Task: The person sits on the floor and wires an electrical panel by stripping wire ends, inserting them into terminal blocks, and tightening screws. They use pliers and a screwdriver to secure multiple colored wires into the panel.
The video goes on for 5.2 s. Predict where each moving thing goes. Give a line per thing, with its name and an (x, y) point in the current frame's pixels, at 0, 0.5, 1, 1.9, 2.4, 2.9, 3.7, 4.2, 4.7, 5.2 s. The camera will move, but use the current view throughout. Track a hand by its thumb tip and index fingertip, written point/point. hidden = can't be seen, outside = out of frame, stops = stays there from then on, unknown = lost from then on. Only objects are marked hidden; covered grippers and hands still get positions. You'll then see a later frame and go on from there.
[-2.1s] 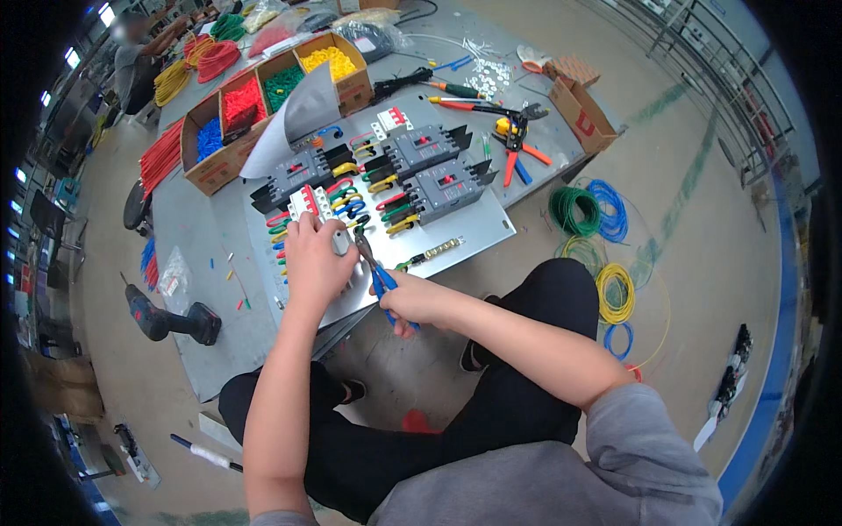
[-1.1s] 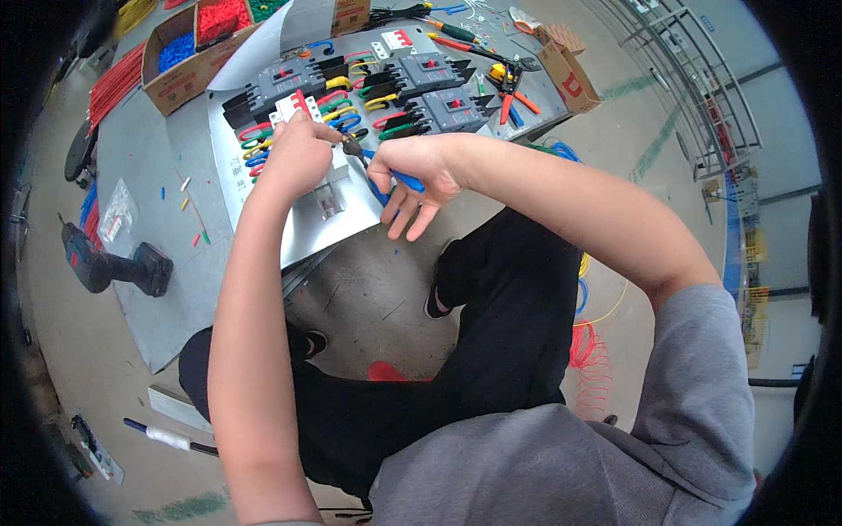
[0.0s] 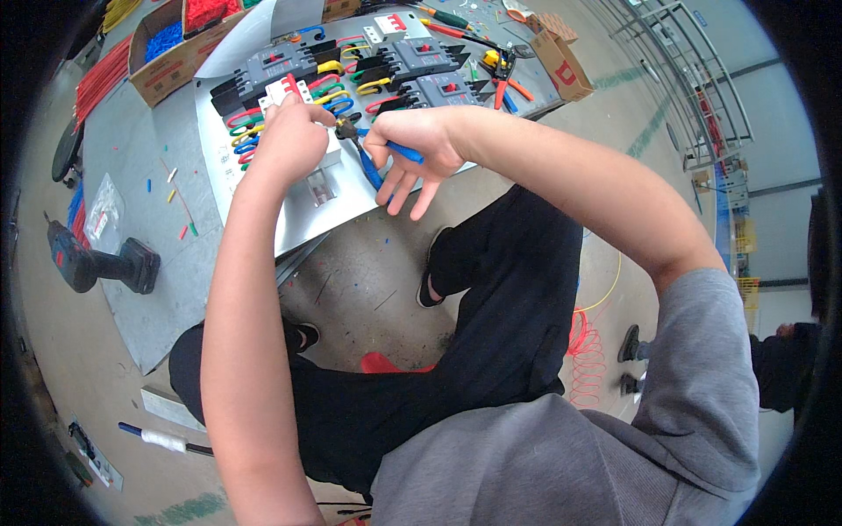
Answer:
blue-handled cutting pliers: (368, 147) (367, 152) (367, 148) (367, 146) (366, 147) (371, 150) (368, 141) (359, 138) (308, 84) (378, 154)
left hand: (307, 136)/(329, 122) (305, 136)/(329, 123) (305, 137)/(332, 124) (305, 137)/(329, 125) (304, 139)/(330, 125) (305, 139)/(330, 125) (400, 188)/(430, 141) (380, 143)/(379, 63) (329, 36)/(288, 37) (389, 184)/(416, 148)
right hand: (375, 166)/(374, 188) (372, 176)/(372, 188) (381, 174)/(372, 184) (378, 170)/(376, 182) (380, 172)/(373, 183) (369, 157)/(374, 162) (353, 135)/(349, 149) (344, 130)/(346, 126) (351, 130)/(347, 126) (344, 138)/(336, 132)

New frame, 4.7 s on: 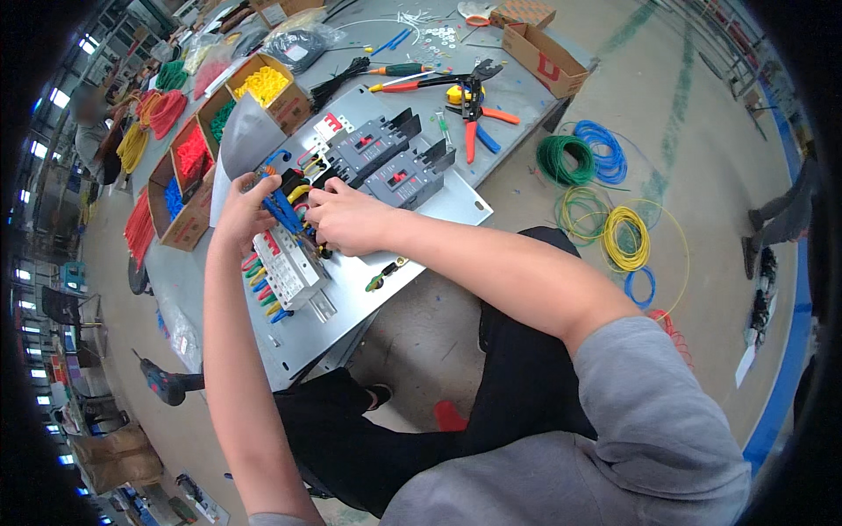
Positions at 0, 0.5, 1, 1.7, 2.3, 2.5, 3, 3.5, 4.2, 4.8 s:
blue-handled cutting pliers: (287, 216) (344, 279) (288, 220) (296, 212) (343, 278) (338, 279) (306, 216) (343, 275) (307, 234) (313, 219)
left hand: (277, 176)/(256, 177) (369, 295)/(370, 266) (290, 197)/(251, 186) (289, 169)/(268, 176) (380, 298)/(378, 275) (375, 304)/(385, 293) (297, 168)/(261, 168) (385, 295)/(401, 287) (308, 190)/(266, 172) (291, 166)/(258, 178)

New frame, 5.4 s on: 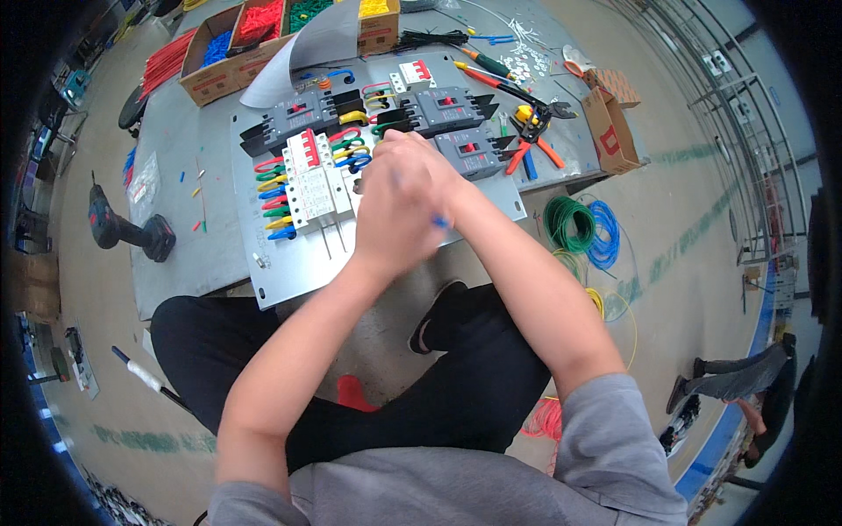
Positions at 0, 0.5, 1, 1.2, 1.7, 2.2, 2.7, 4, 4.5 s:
blue-handled cutting pliers: (410, 200) (348, 158) (345, 147) (417, 221) (359, 156) (351, 147) hidden hidden (245, 175)
left hand: (437, 208)/(443, 174) (366, 93)/(321, 89) (371, 85)/(334, 83) (428, 220)/(444, 188) (380, 104)/(349, 97) (378, 99)/(354, 88) (459, 245)/(456, 224) (254, 160)/(243, 152) (240, 184)/(232, 172)
right hand: (381, 182)/(372, 174) (368, 186)/(364, 176) (365, 183)/(363, 173) (368, 173)/(364, 164) (375, 186)/(370, 176) (367, 186)/(365, 172) (372, 185)/(368, 174) (367, 194)/(363, 190) (367, 190)/(362, 183)

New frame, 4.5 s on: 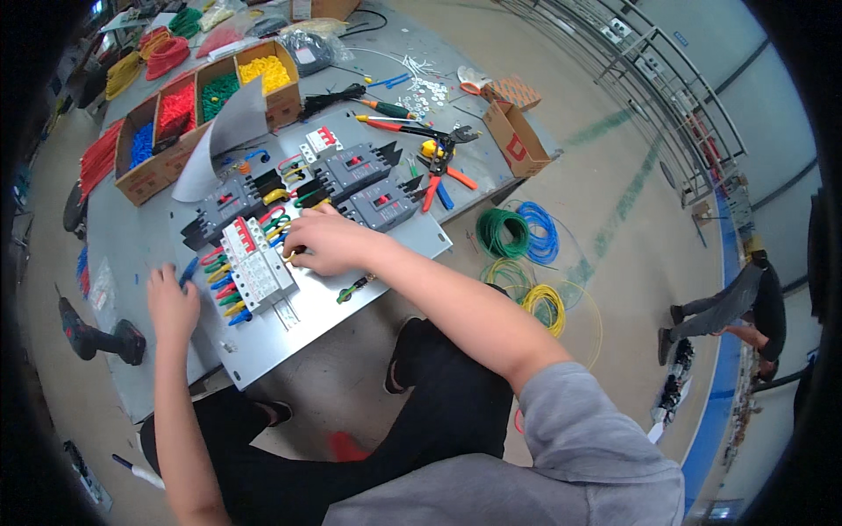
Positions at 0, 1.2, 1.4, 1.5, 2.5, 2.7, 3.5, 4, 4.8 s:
blue-handled cutting pliers: (188, 272) (330, 364) (350, 335) (345, 322) (324, 281) (323, 275) (317, 276) (318, 274) (322, 287)
left hand: (186, 282)/(176, 271) (326, 386)/(353, 368) (303, 354)/(309, 333) (267, 287)/(258, 268) (268, 297)/(266, 258) (268, 301)/(267, 259) (273, 298)/(270, 257) (273, 298)/(270, 258) (312, 311)/(297, 301)
right hand: (297, 263)/(290, 257) (345, 320)/(309, 376) (346, 332)/(348, 355) (329, 323)/(330, 339) (336, 299)/(342, 303) (333, 293)/(339, 293) (332, 296)/(339, 301) (334, 294)/(339, 300) (315, 283)/(327, 295)

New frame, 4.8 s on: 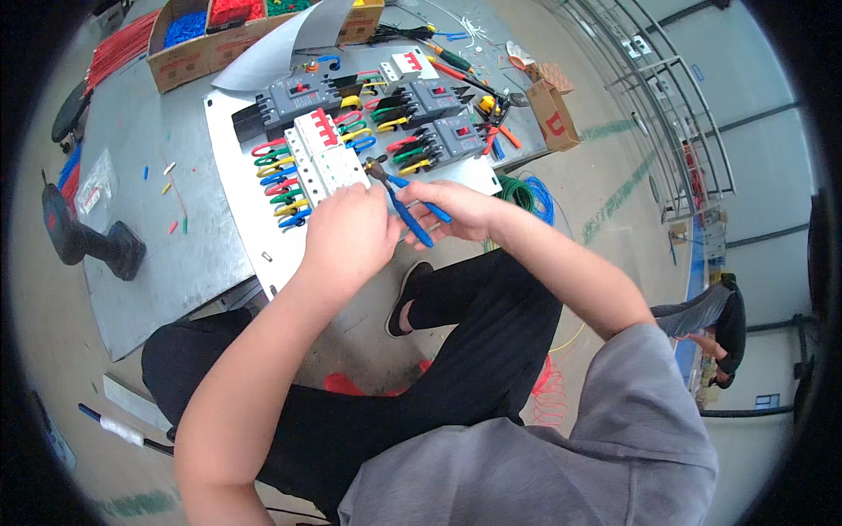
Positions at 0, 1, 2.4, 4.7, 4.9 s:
blue-handled cutting pliers: (400, 199) (403, 194) (349, 116) (380, 197) (331, 134)
left hand: (390, 220)/(370, 208) (411, 228)/(439, 205) (359, 86)/(310, 68) (358, 199)/(370, 149) (346, 101)/(298, 66)
right hand: (400, 191)/(396, 210) (423, 154)/(406, 170) (364, 172)/(356, 168) (306, 167)/(294, 156) (306, 169)/(299, 160)

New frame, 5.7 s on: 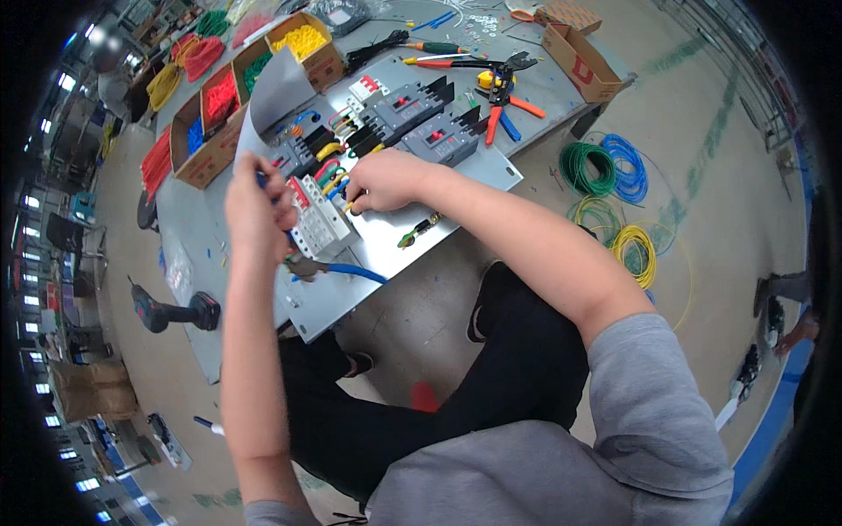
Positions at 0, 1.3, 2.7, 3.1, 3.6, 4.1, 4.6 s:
blue-handled cutting pliers: (303, 260) (252, 270) (265, 263) stops
left hand: (252, 147)/(270, 169) (284, 206)/(270, 197) (358, 196)/(352, 194) (346, 216)/(342, 207) (280, 246)/(273, 237) (310, 304)/(299, 295) (299, 297)/(297, 290)

